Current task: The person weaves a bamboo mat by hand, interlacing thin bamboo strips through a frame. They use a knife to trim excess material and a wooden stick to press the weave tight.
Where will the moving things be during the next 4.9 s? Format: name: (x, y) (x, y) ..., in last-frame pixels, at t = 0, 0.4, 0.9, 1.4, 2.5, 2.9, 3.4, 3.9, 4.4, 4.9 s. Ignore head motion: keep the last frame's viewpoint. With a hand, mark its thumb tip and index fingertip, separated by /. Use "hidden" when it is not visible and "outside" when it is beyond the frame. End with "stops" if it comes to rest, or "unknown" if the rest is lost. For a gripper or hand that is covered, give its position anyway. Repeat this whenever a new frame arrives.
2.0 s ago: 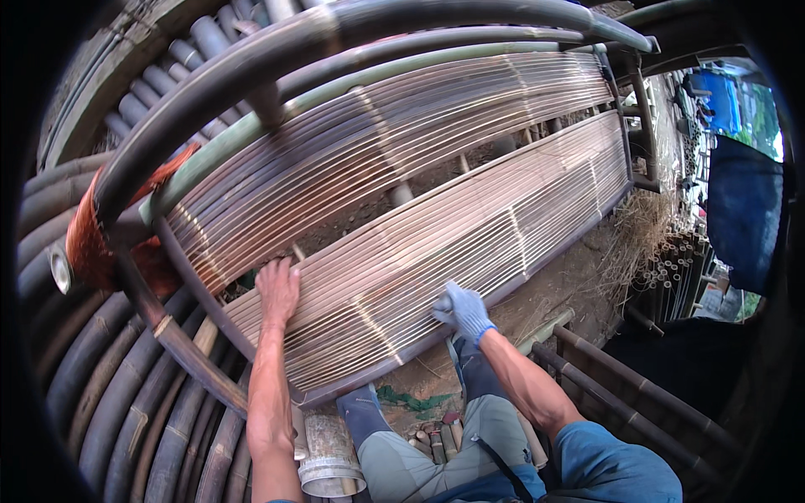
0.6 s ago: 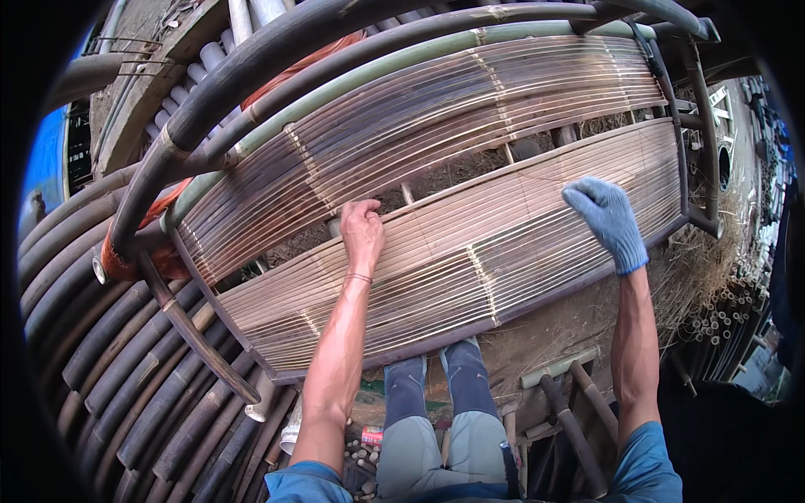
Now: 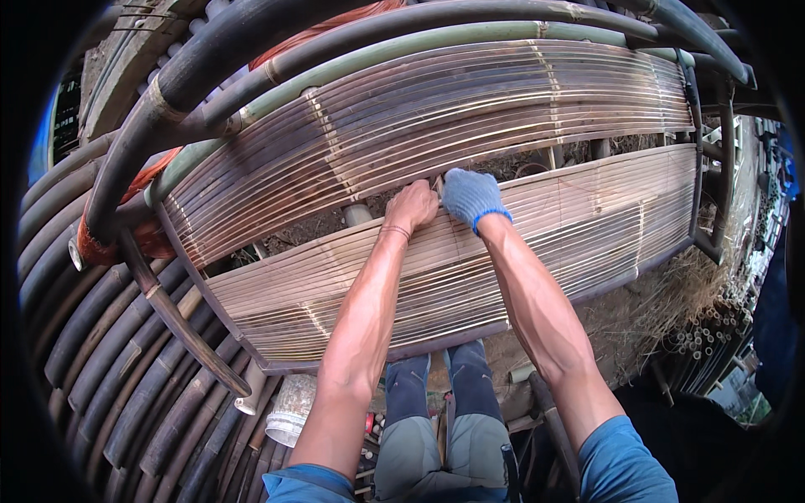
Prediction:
thin binding wire: (440, 191) (438, 206) (438, 200) (441, 210) (441, 234) (446, 233) (453, 209) (457, 233) (437, 249) (466, 244)
left hand: (427, 192)/(423, 195) (423, 193)/(418, 195) (429, 194)/(420, 198) (425, 196)/(422, 205) (435, 231)/(419, 189) (434, 228)/(421, 189) (435, 231)/(427, 206) (435, 204)/(431, 213) (439, 199)/(437, 204) (440, 202)/(431, 214)
right hand: (450, 184)/(453, 189) (451, 191)/(453, 192) (452, 189)/(452, 188) (463, 195)/(468, 176) (625, 396)/(627, 394) (588, 345)/(599, 327) (451, 213)/(461, 210) (482, 221)/(479, 232) (448, 279)/(446, 273) (555, 298)/(555, 300)

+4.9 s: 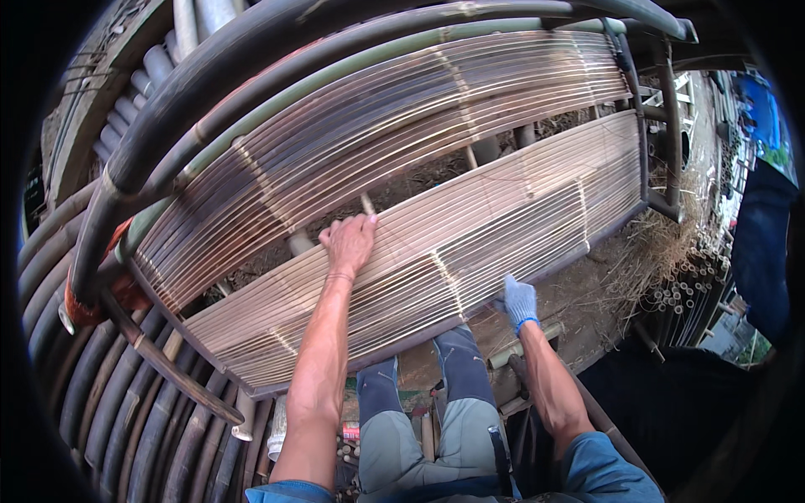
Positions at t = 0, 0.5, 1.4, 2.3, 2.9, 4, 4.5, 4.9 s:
thin binding wire: hidden (486, 185) (452, 170) (451, 218) (481, 195) (488, 210) hidden hidden
left hand: (372, 217)/(368, 228) (368, 222)/(353, 206) (447, 168)/(441, 169) (456, 176)/(448, 183) (455, 179)/(447, 176) (448, 180)/(437, 177) (489, 177)/(473, 149) (596, 277)/(594, 267)
right hand: (503, 286)/(505, 288) (487, 187)/(490, 182) (463, 163)/(461, 164) (589, 318)/(594, 306) (493, 198)/(493, 210) (595, 276)/(600, 275) (603, 145)/(602, 138) (596, 136)/(595, 139)

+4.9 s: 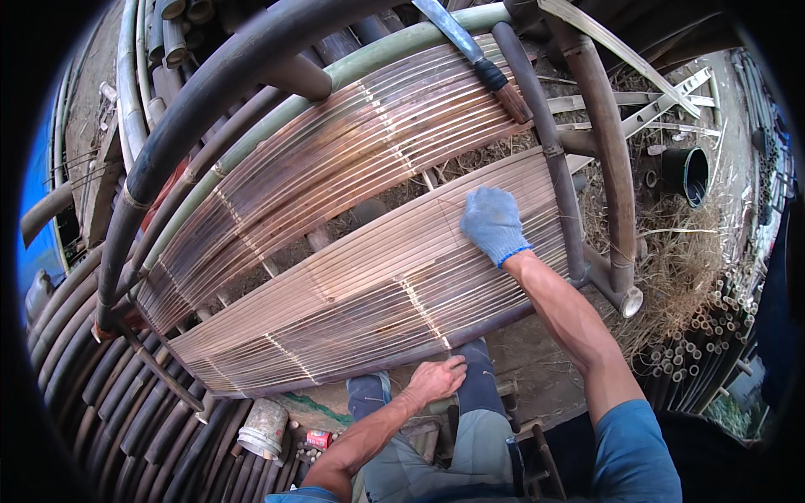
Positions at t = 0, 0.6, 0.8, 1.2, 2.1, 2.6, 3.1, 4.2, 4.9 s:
thin binding wire: (449, 220) (447, 220) (461, 232) (445, 212) (462, 218) (446, 215) (434, 190) (454, 242) (453, 211)
left hand: (460, 380)/(464, 367) (431, 219)/(426, 220) (458, 244)/(447, 238) (428, 209)/(425, 208) (457, 214)/(459, 211) (377, 189)/(379, 184) (422, 185)/(419, 192) (456, 226)/(422, 208) (452, 228)/(416, 213)
right hand: (471, 203)/(476, 205) (473, 203)/(479, 204) (473, 202)/(478, 202) (473, 201)/(477, 201) (525, 238)/(544, 213) (590, 160)/(583, 158) (444, 185)/(443, 186) (594, 367)/(605, 357) (479, 179)/(493, 153)

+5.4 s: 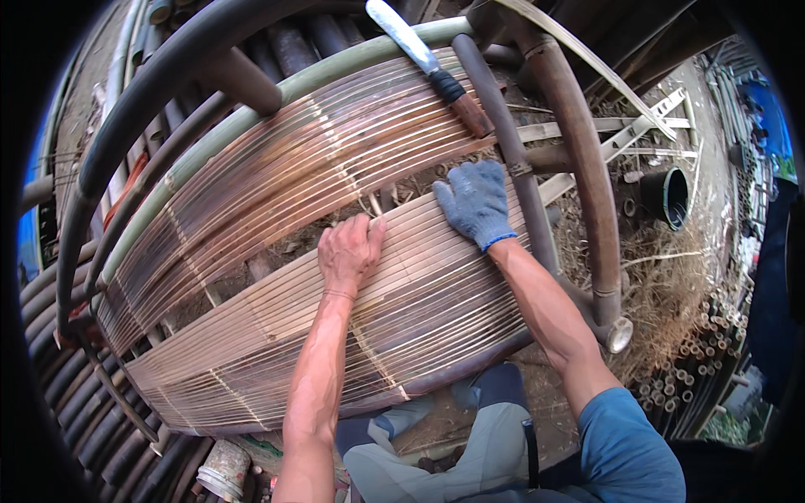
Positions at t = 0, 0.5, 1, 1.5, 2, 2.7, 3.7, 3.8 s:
thin binding wire: (402, 239) (398, 213) (394, 213) (393, 231) (395, 269) (390, 282) (421, 265) (421, 265)
left hand: (385, 223)/(364, 231) (357, 198)/(351, 209) (355, 205)/(345, 214) (361, 202)/(365, 200) (369, 198)/(373, 199) (379, 196)/(378, 194) (324, 257)/(304, 241) (334, 250)/(320, 238)
right hand: (437, 187)/(455, 186) (437, 166)/(442, 172) (437, 174)/(440, 178) (411, 233)/(428, 220) (411, 236)/(420, 245) (395, 271)/(411, 273) (440, 292)/(447, 265) (442, 294)/(449, 267)

